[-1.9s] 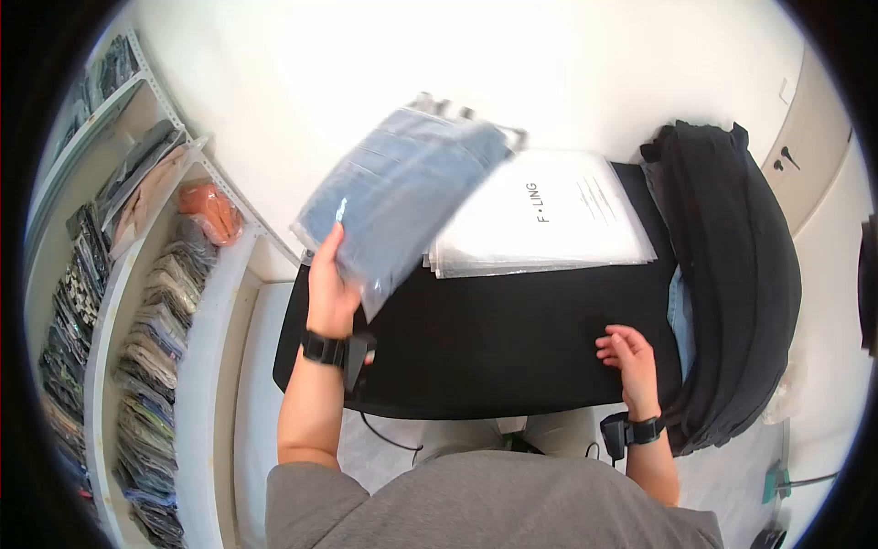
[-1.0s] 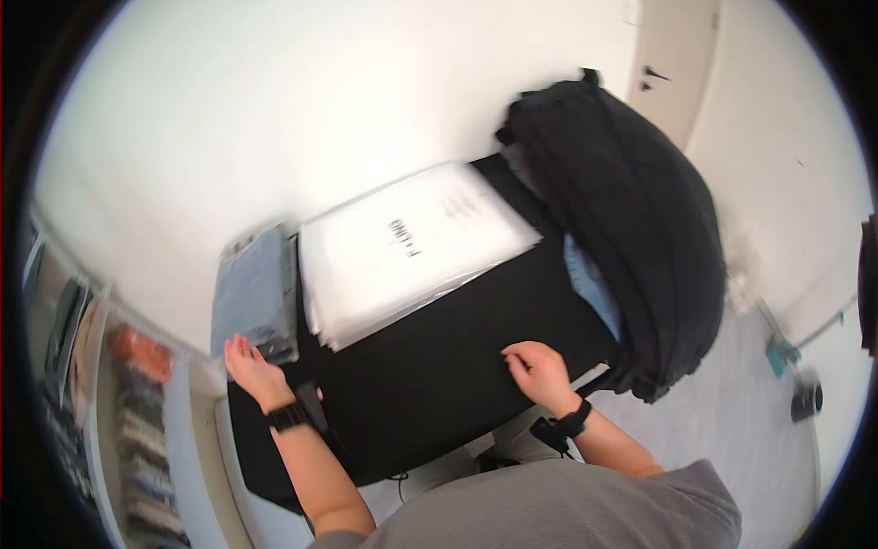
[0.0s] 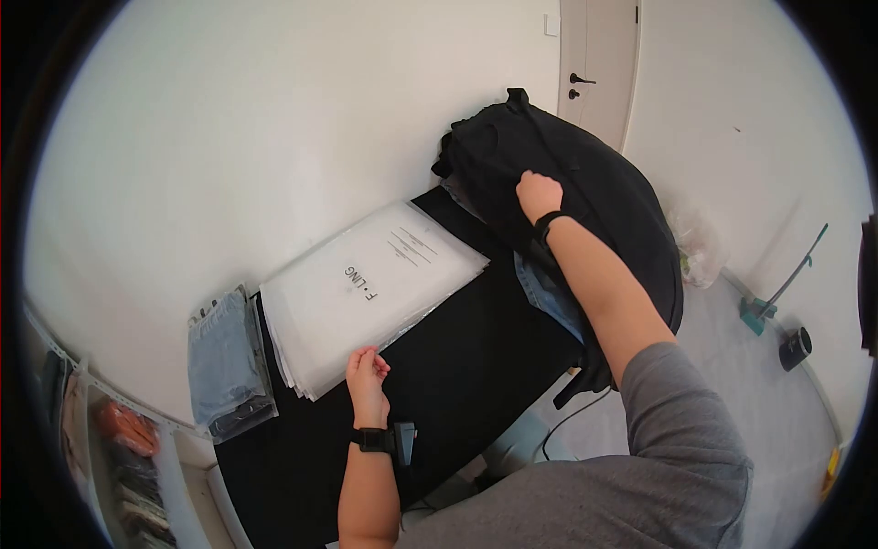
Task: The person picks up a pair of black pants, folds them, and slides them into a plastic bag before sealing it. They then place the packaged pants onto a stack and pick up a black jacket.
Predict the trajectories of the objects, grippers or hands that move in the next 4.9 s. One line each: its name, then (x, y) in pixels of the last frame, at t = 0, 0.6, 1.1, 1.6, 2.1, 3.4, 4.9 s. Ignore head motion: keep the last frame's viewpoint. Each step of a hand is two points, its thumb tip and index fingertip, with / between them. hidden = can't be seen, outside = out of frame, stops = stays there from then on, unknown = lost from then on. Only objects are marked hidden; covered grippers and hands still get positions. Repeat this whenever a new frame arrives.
black cargo pants: (576, 206) (603, 249) (556, 358) (573, 351) (676, 340) (681, 355) (683, 354)
left hand: (369, 349)/(374, 348) (397, 342)/(433, 342) (486, 385)/(482, 363) (490, 405)/(478, 372) (652, 287)/(640, 258) (670, 269)/(663, 268) (733, 311)/(724, 297)
right hand: (523, 182)/(529, 185) (657, 206)/(650, 207) (483, 303)/(479, 269) (555, 227)/(556, 225) (827, 274)/(820, 260) (768, 302)/(756, 307) (716, 366)/(721, 324)

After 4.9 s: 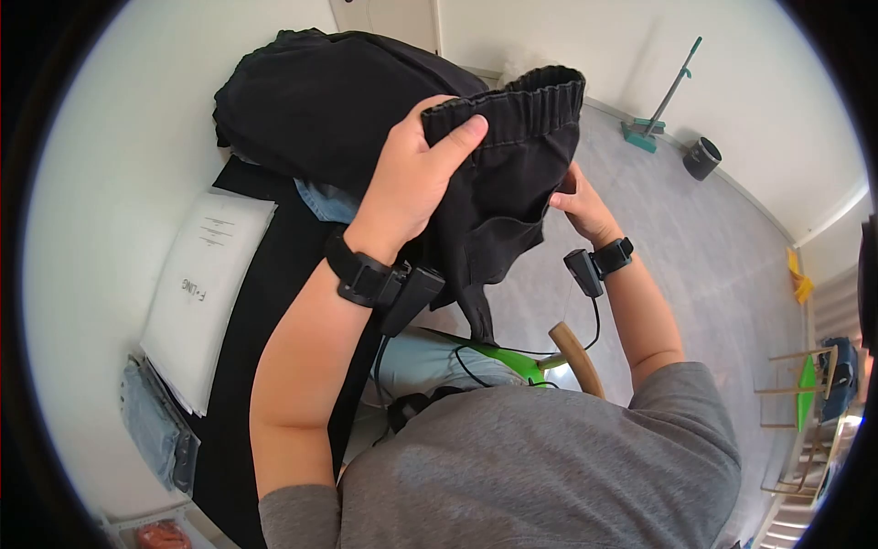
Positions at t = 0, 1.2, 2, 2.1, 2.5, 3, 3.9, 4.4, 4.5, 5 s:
black cargo pants: (494, 199) (507, 231) (445, 202) (442, 207) (426, 208) (373, 204) (167, 345) (183, 440) (158, 429) (239, 410)
left hand: (480, 119)/(474, 108) (455, 171)/(465, 165) (372, 124)/(406, 74) (372, 139)/(410, 90) (345, 147)/(383, 90) (168, 151)/(185, 57) unknown
right hand: (547, 197)/(545, 145) (561, 274)/(553, 248) (507, 280)/(500, 238) (499, 282)/(490, 237) (505, 265)/(491, 244) (499, 254)/(491, 242) (484, 191)/(466, 180) (324, 157)/(320, 134) (312, 93)/(295, 85) (378, 139)/(345, 147)

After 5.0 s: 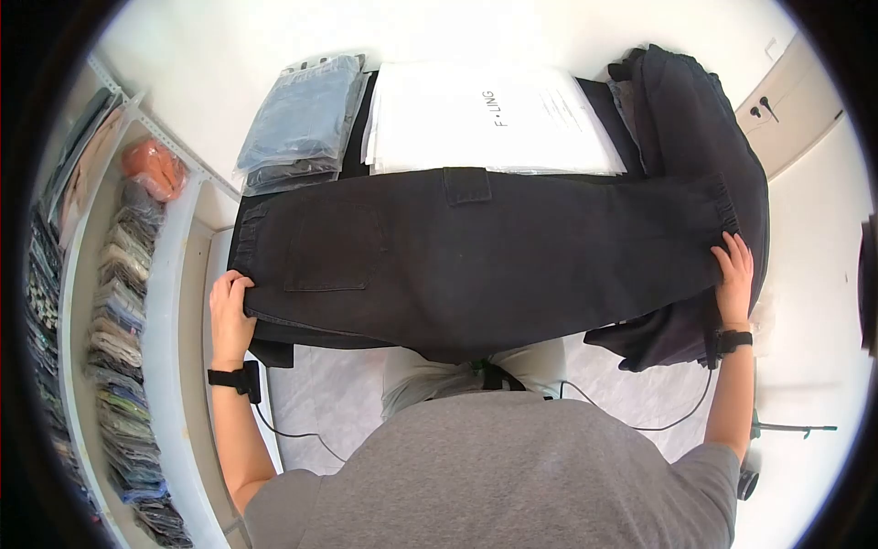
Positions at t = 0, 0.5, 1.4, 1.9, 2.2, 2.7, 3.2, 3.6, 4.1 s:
black cargo pants: (466, 254) (529, 256) (474, 264) (475, 246) (472, 239) (475, 242) (441, 247) (417, 243) (428, 238)
left hand: (247, 310)/(248, 286) (221, 274)/(220, 259) (413, 349)/(438, 321) (404, 278)/(386, 281) (437, 289)/(443, 273) (452, 295)/(461, 257) (319, 318)/(312, 271) (239, 292)/(247, 270) (239, 271)/(248, 249)
right hand: (730, 270)/(718, 245) (757, 240)/(748, 212) (519, 336)/(495, 311) (539, 277)/(545, 273) (530, 266)/(542, 272) (592, 285)/(597, 279) (512, 277)/(531, 271) (513, 275)/(532, 271) (517, 260)/(536, 271)

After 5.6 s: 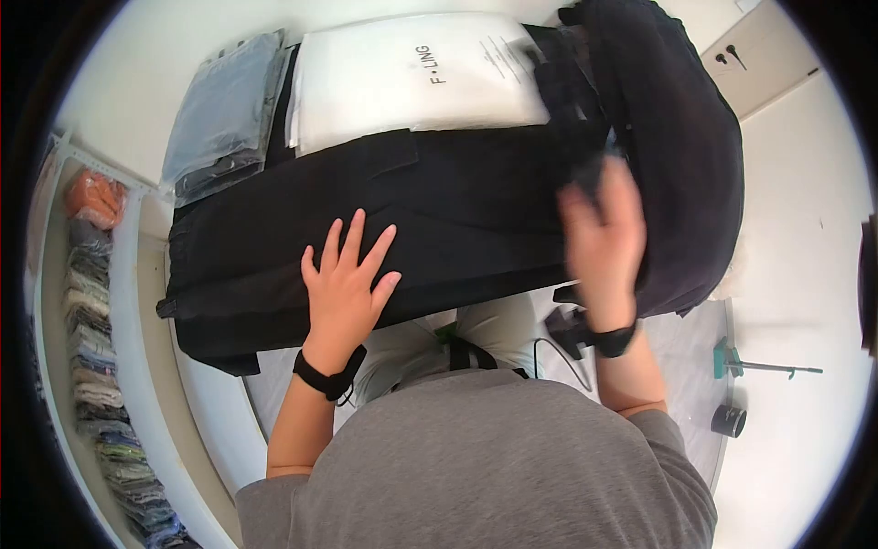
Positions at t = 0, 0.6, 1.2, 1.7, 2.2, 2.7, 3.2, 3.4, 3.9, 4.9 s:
black cargo pants: (398, 220) (363, 219) (388, 218) (358, 222) (357, 233) (366, 224) (476, 192) (476, 192) (459, 195) (471, 197)
right hand: (564, 196)/(588, 150) (437, 276)/(426, 220) (422, 290)/(409, 235) (414, 286)/(397, 241) (413, 286)/(395, 242) (414, 282)/(402, 241) (431, 275)/(425, 242) (427, 293)/(421, 260) (565, 205)/(572, 192) (578, 183)/(572, 188)

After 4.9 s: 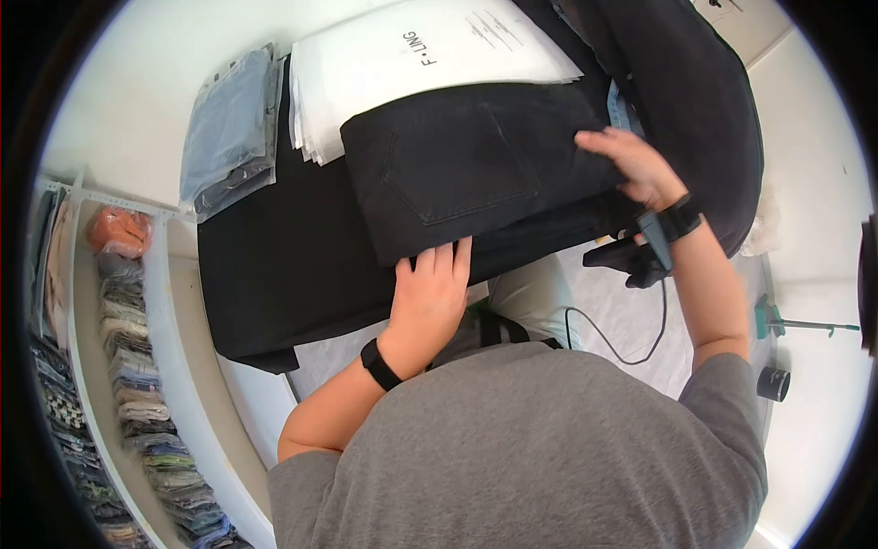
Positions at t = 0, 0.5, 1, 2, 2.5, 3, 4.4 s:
black cargo pants: (477, 167) (478, 165) (481, 172) (555, 191) (628, 171) (701, 214) (461, 162)
frosted F·LING plastic bag: (425, 55) (425, 55) (425, 55) (423, 59) (462, 89) (473, 106) (468, 131)
left hand: (457, 289)/(461, 233) (457, 240)/(474, 202) (452, 238)/(472, 200) (325, 150)/(313, 152) (440, 194)/(446, 190) (346, 131)/(350, 102) (327, 222)/(318, 197)
right hand: (580, 136)/(577, 144) (567, 150)/(577, 165) (587, 225)/(568, 218) (634, 181)/(611, 174) (708, 193)/(695, 176) (781, 259)/(766, 230) (549, 243)/(529, 249)

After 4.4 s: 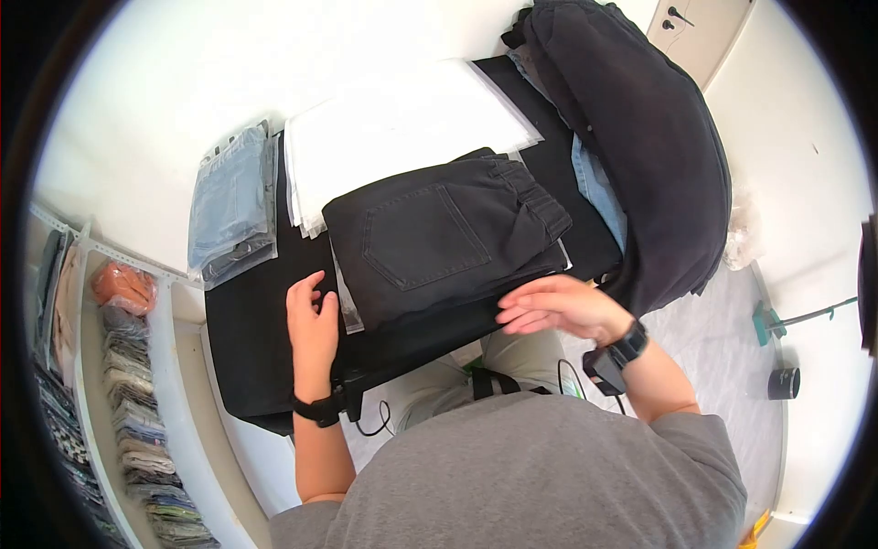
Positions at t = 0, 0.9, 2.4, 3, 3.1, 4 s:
black cargo pants: (439, 236) (436, 236) (502, 194) (498, 200) (498, 200) (586, 220)
frosted F·LING plastic bag: (346, 305) (346, 305) (346, 305) (346, 305) (346, 305) (422, 216)
left hand: (327, 294)/(318, 272) (361, 266)/(342, 261) (516, 292)/(525, 197) (519, 287)/(537, 213) (518, 287)/(536, 214) (402, 330)/(396, 312)
right hand: (522, 300)/(505, 306) (517, 227)/(526, 181) (519, 277)/(492, 255) (526, 194)/(535, 203) (522, 195)/(524, 211) (626, 244)/(607, 228)

